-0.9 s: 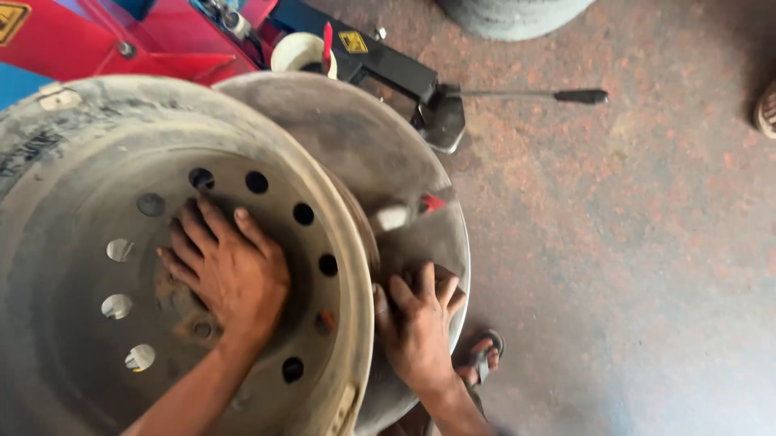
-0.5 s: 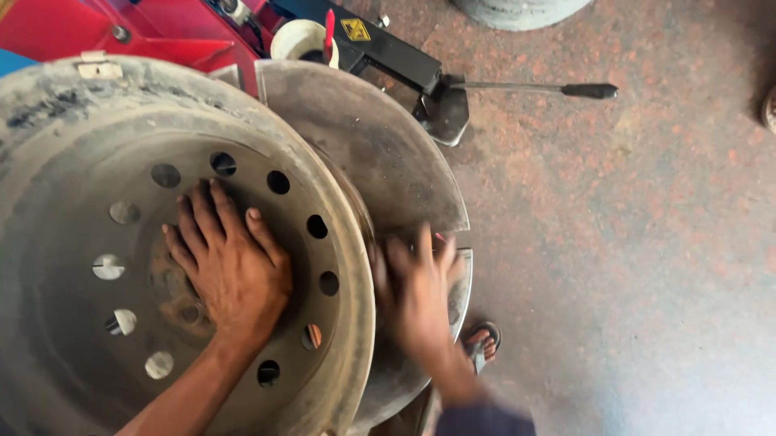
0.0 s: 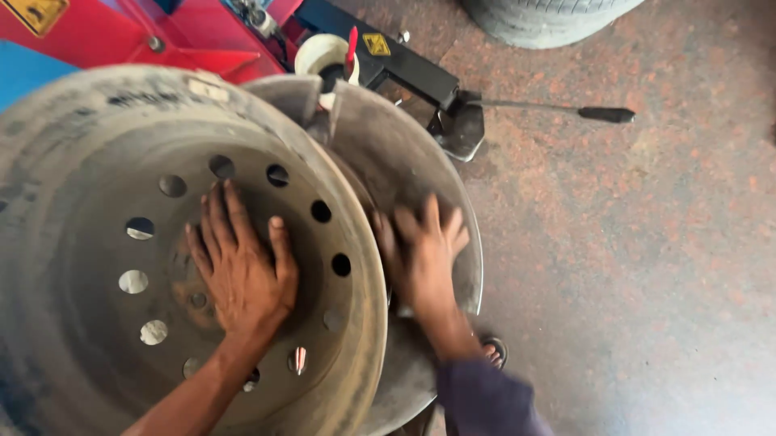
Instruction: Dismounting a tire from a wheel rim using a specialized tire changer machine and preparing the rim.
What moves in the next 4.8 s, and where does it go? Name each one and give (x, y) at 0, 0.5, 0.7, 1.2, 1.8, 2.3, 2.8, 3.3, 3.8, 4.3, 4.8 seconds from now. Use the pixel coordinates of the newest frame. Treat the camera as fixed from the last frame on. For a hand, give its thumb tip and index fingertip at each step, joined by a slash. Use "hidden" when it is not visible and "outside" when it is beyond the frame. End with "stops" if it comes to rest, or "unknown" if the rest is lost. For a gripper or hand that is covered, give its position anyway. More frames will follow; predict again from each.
steel wheel rim: (176, 266) (170, 262) (169, 259) (172, 240) (175, 238) (166, 239) (190, 253) (189, 246) (193, 250) (186, 256) (206, 264)
round metal tire changer turntable: (291, 260) (290, 256) (290, 257) (289, 250) (290, 247) (284, 247) (288, 256) (287, 251) (285, 251) (274, 252) (286, 256)
left hand: (280, 221)/(234, 180) (283, 224)/(231, 183) (286, 232)/(240, 183) (301, 233)/(262, 177) (305, 239)/(268, 180) (308, 264)/(287, 192) (258, 212)/(194, 163) (276, 223)/(227, 156) (282, 236)/(250, 158) (280, 243)/(259, 163) (286, 251)/(276, 173)
right hand: (382, 234)/(391, 221) (383, 251)/(391, 240) (378, 231)/(386, 216) (389, 258)/(398, 239) (384, 211)/(390, 193) (373, 186)/(383, 169) (378, 185)/(389, 176) (388, 187)/(395, 173) (384, 170)/(391, 157) (393, 198)/(401, 185) (387, 181)/(399, 176)

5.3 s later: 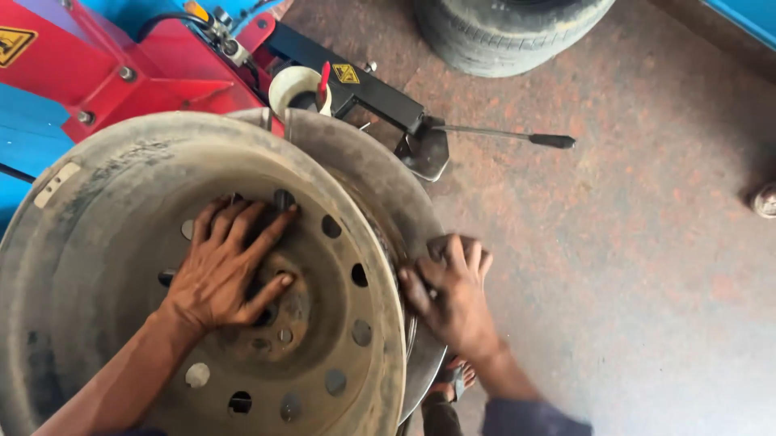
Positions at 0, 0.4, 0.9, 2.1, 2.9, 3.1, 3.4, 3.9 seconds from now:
steel wheel rim: (209, 291) (216, 290) (205, 290) (215, 263) (306, 345) (297, 385) (261, 378) (302, 301)
round metal tire changer turntable: (281, 276) (291, 274) (284, 271) (314, 260) stops
left hand: (290, 274)/(289, 202) (294, 273)/(287, 205) (296, 267)/(280, 202) (264, 242)/(212, 219) outside/(46, 362) outside outside/(62, 402) (142, 363)/(168, 338)
right hand: (398, 259)/(406, 248) (401, 236)/(407, 223) (381, 206)/(387, 195) (436, 192)/(434, 178) (493, 280)/(464, 281) (556, 261)/(536, 235) (492, 202)/(464, 187) (408, 158)/(417, 160)

